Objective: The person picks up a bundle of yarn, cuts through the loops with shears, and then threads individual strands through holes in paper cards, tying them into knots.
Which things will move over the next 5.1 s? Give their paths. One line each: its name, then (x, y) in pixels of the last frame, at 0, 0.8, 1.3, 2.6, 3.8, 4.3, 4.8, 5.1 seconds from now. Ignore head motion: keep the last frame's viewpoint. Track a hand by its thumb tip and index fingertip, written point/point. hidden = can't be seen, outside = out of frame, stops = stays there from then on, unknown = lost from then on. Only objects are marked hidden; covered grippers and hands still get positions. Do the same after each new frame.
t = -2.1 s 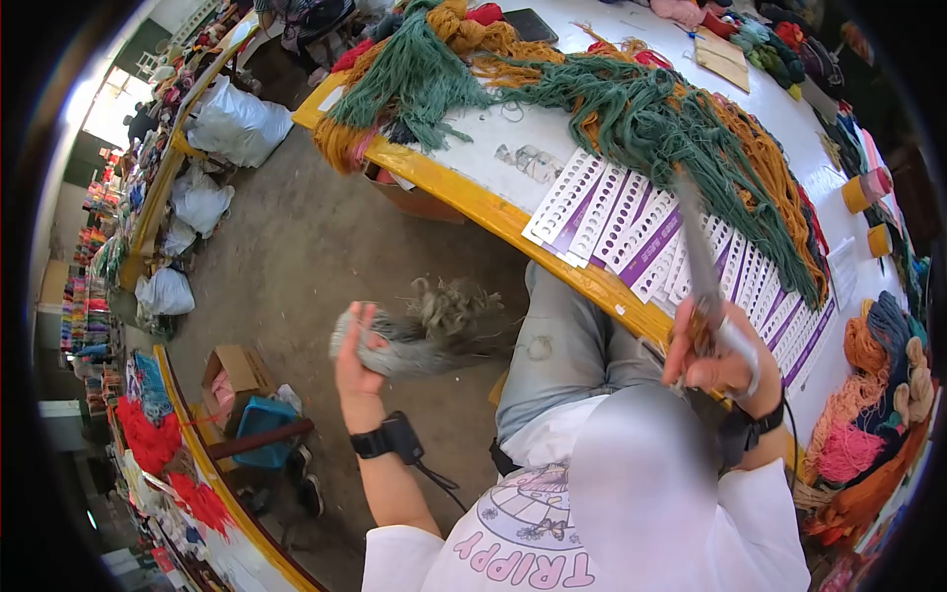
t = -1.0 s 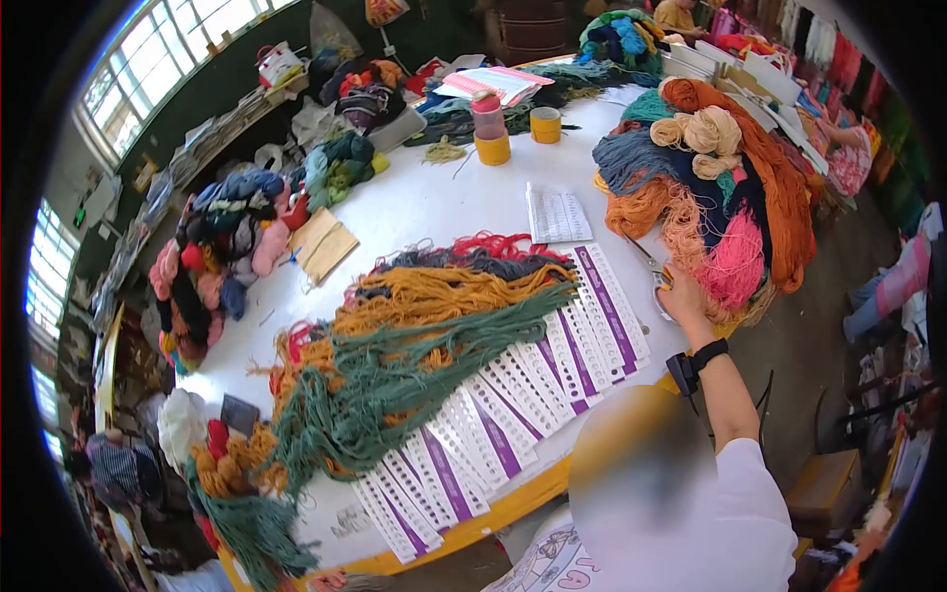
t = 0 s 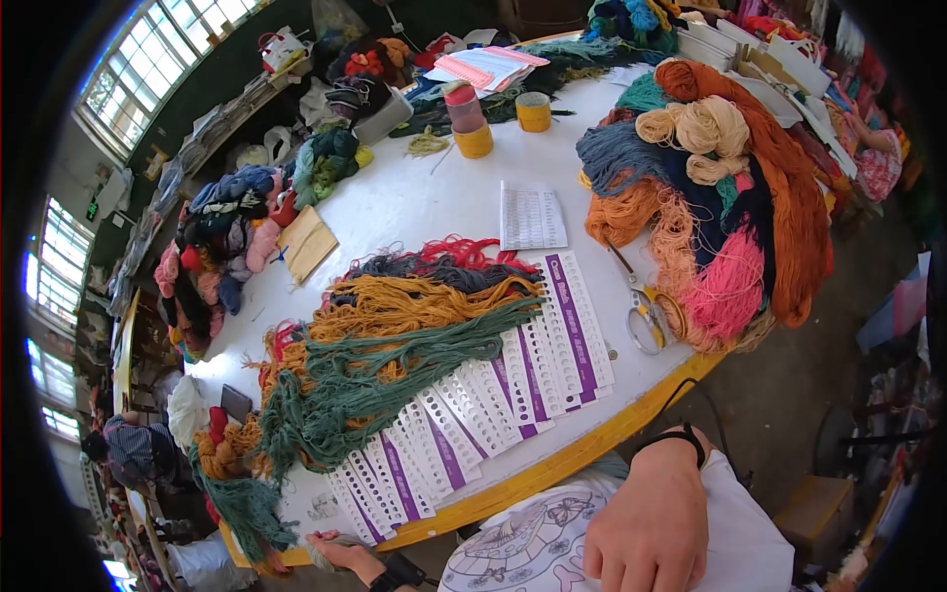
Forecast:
large gray-green yarn bundle: (329, 549) (338, 546) outside (295, 561) (298, 555) stops
left hand: (305, 536)/(317, 534) (351, 517)/(337, 505) outside (276, 544)/(289, 521) (275, 538)/(292, 516) stops
right hand: outside (315, 520)/(316, 521) (324, 517)/(324, 512) (303, 515)/(307, 517) (305, 522)/(307, 523) (307, 524)/(311, 523) (300, 503)/(304, 514) (309, 523)/(315, 523)

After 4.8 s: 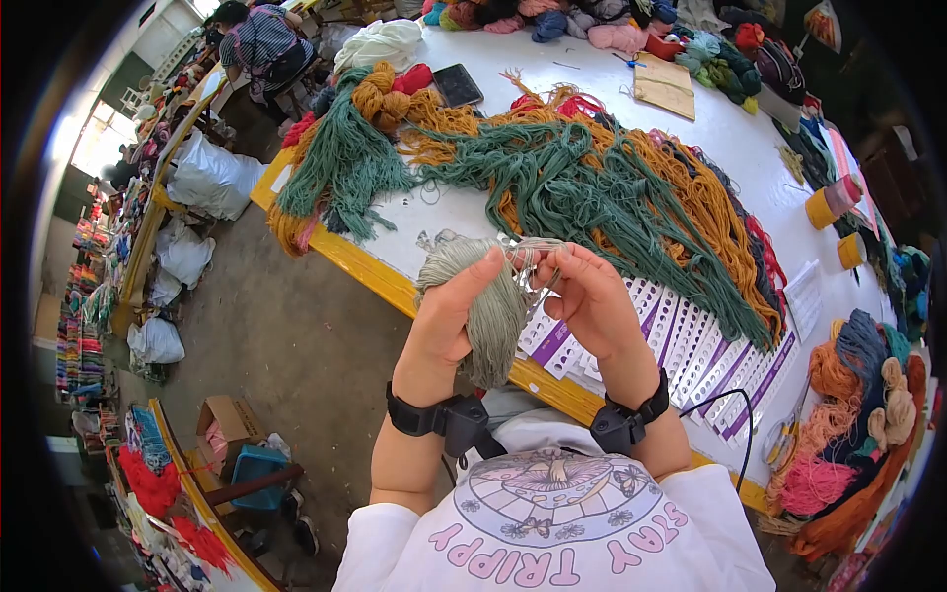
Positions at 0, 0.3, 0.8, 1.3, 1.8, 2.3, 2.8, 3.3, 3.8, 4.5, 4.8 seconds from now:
large gray-green yarn bundle: (473, 289) (474, 291) (476, 290) (476, 291) (465, 290) (460, 285) (457, 282) (387, 314) (408, 293) (395, 318) (384, 369)
small bunch of gray-green yarn strands: hidden hidden hidden hidden hidden hidden hidden (466, 274) (471, 274) (491, 266) (692, 231)
left hand: (483, 248)/(523, 253) (483, 243)/(532, 248) (481, 245)/(531, 249) (484, 256)/(530, 254) (485, 257)/(514, 247) (485, 254)/(506, 247) (490, 254)/(506, 242) (361, 277)/(376, 275) (424, 258)/(452, 252) (365, 273)/(374, 273) (265, 372)/(267, 367)
right hand: (564, 249)/(546, 260) (536, 275)/(529, 279) (530, 276)/(523, 279) (519, 279)/(516, 283) (523, 270)/(511, 271) (529, 256)/(513, 259) (500, 272)/(498, 267) (488, 236)/(485, 246) (487, 249)/(474, 250) (530, 218)/(519, 229) (866, 153)/(867, 153)

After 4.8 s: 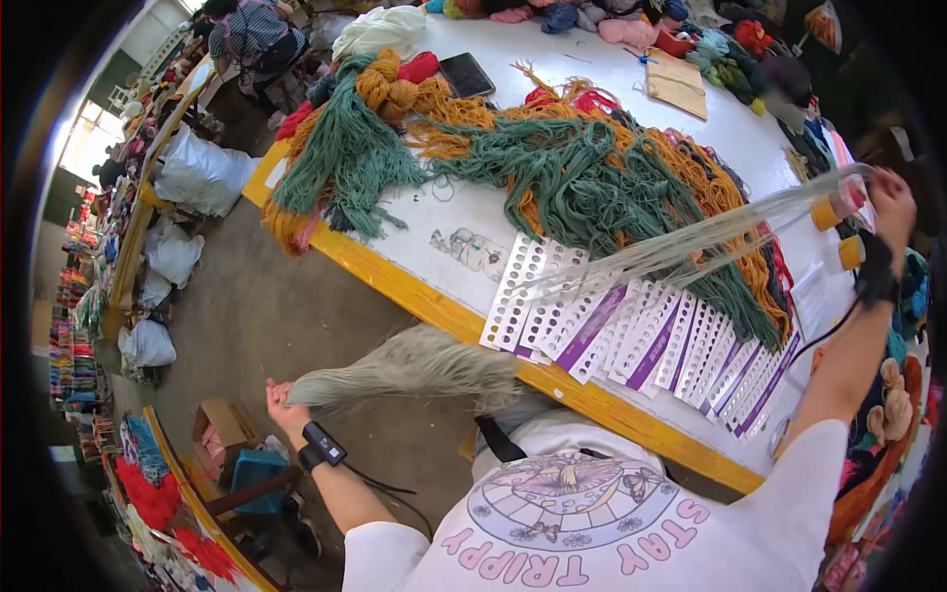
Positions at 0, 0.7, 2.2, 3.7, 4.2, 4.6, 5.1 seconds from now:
large gray-green yarn bundle: (392, 373) (447, 260) (438, 258) (433, 237) (440, 247) (408, 238) (475, 298)
small bunch of gray-green yarn strands: (710, 234) (641, 241) (639, 248) (416, 197) (419, 200) (425, 199) (414, 199)
left hand: (266, 381)/(268, 376) (526, 236)/(529, 242) (486, 235)/(476, 240) (484, 231)/(485, 215) (498, 237)/(495, 232) (446, 213)/(443, 205) (503, 257)/(542, 240)
right hand: (880, 171)/(881, 171) (537, 226)/(525, 231) (544, 228)/(539, 234) (525, 228)/(531, 232) (528, 239)/(527, 232) (531, 231)/(529, 222) (548, 303)/(545, 294)

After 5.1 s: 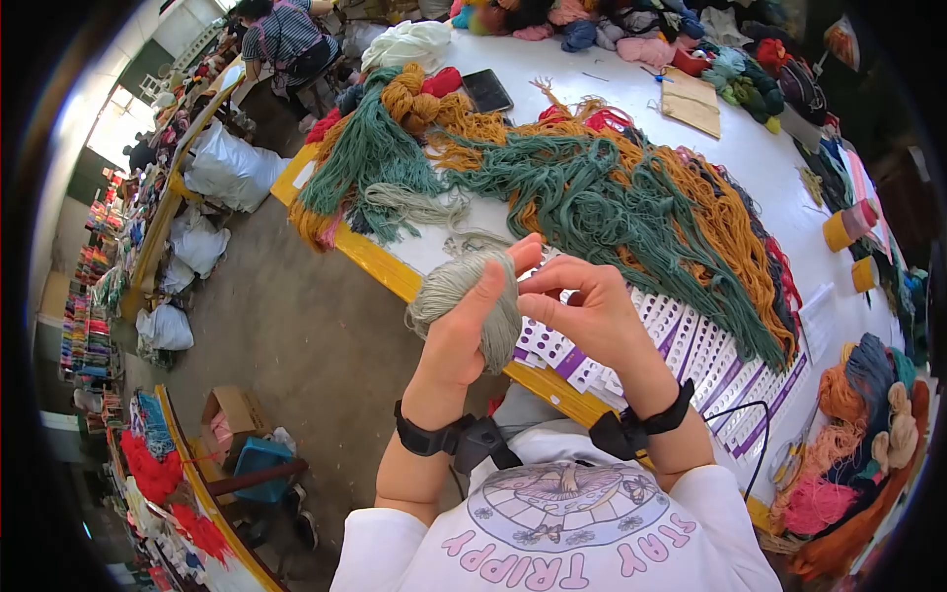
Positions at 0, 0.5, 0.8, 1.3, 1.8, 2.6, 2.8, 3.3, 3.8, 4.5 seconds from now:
large gray-green yarn bundle: (465, 293) (536, 332) (535, 329) (544, 321) (542, 322) (531, 318) (536, 319) (526, 312) stops
left hand: (489, 257)/(532, 245) (565, 277)/(603, 279) (561, 277)/(600, 282) (578, 276)/(601, 272) (565, 271)/(603, 268) (543, 265)/(587, 264) (557, 269)/(601, 273) (550, 270)/(578, 273) (568, 280)/(581, 275) (549, 263)/(573, 273)
right hand: (532, 302)/(530, 294) (616, 297)/(597, 299) (586, 318)/(581, 308) (597, 299)/(590, 296) (594, 294)/(587, 294) (613, 283)/(591, 282) (583, 304)/(570, 298) (613, 286)/(590, 287) (597, 294)/(582, 287) (593, 287)/(576, 280)

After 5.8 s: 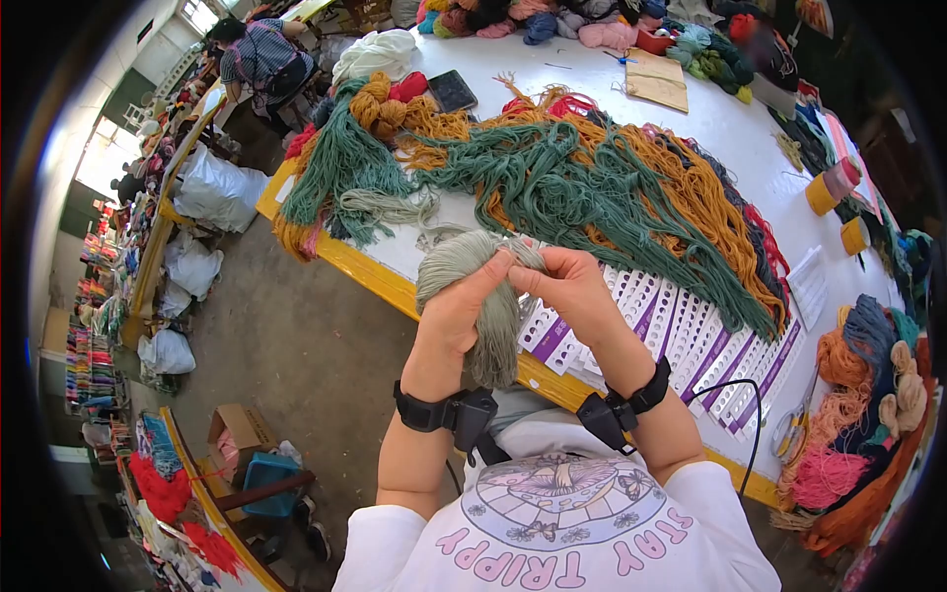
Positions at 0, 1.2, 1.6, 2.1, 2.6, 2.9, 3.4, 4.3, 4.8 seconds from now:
large gray-green yarn bundle: (469, 281) (433, 258) (438, 256) (445, 261) (439, 247) (443, 250) (429, 251) (430, 246) (432, 240)
small bunch of gray-green yarn strands: (527, 253) (643, 242) (639, 243) (632, 251) (635, 250) (634, 249) (629, 247) stops
white and purple punched paper card: hidden (511, 290) (511, 290) (511, 290) (494, 275) (499, 273) (494, 276) stops
left hand: (508, 252)/(518, 247) (516, 234)/(522, 239) (513, 238)/(516, 247) (504, 241)/(497, 241) (501, 239)/(505, 253) (507, 238)/(513, 251) (471, 234)/(469, 233) (484, 234)/(483, 247) (476, 236)/(487, 241)
right hand: (516, 273)/(513, 275) (529, 223)/(509, 235) (516, 241)/(511, 237) (519, 239)/(522, 240) (521, 240)/(522, 244) (522, 237)/(523, 246) (526, 234)/(518, 238) stops

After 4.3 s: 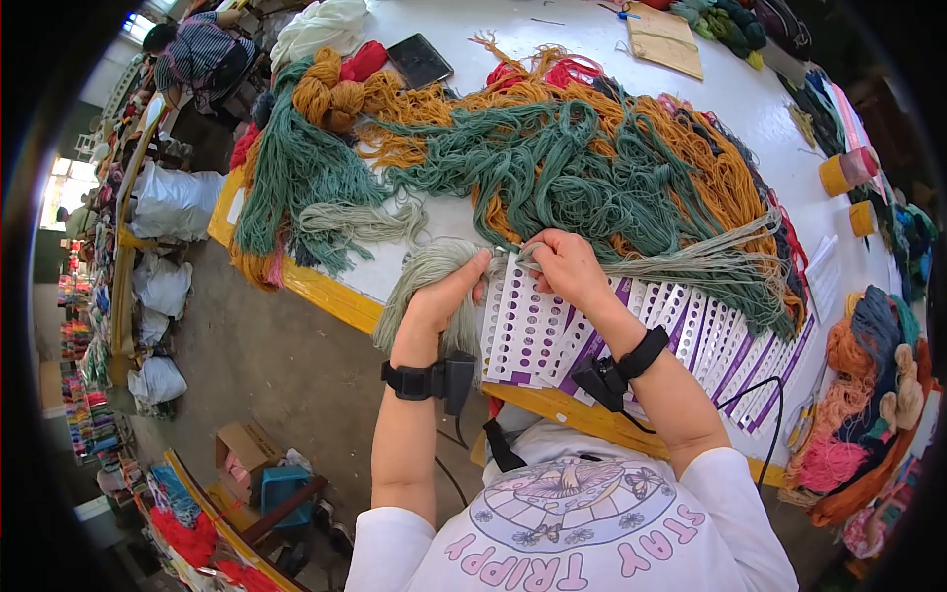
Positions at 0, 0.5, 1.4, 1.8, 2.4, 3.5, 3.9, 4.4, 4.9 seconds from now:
large gray-green yarn bundle: (423, 281) (425, 273) (321, 246) (424, 276) (429, 275) (528, 407) (564, 421) (564, 416) (558, 406)
small bunch of gray-green yarn strands: (663, 266) (664, 267) (431, 222) (418, 205) (417, 207) (441, 245) stops
left hand: (491, 260)/(490, 274) (480, 262)/(494, 265) (319, 188)/(319, 179) (490, 260)/(493, 241) (494, 257)/(495, 246) (554, 360)/(593, 328) (589, 366)/(632, 350) (595, 363)/(638, 344) (588, 357)/(624, 339)
right hand: (541, 248)/(528, 251) (542, 252)/(529, 251) (528, 250)/(526, 245) (526, 255)/(526, 245) (526, 260)/(526, 247) (596, 367)/(580, 359) (650, 352)/(628, 348) (637, 363)/(624, 354) (628, 356)/(617, 346)

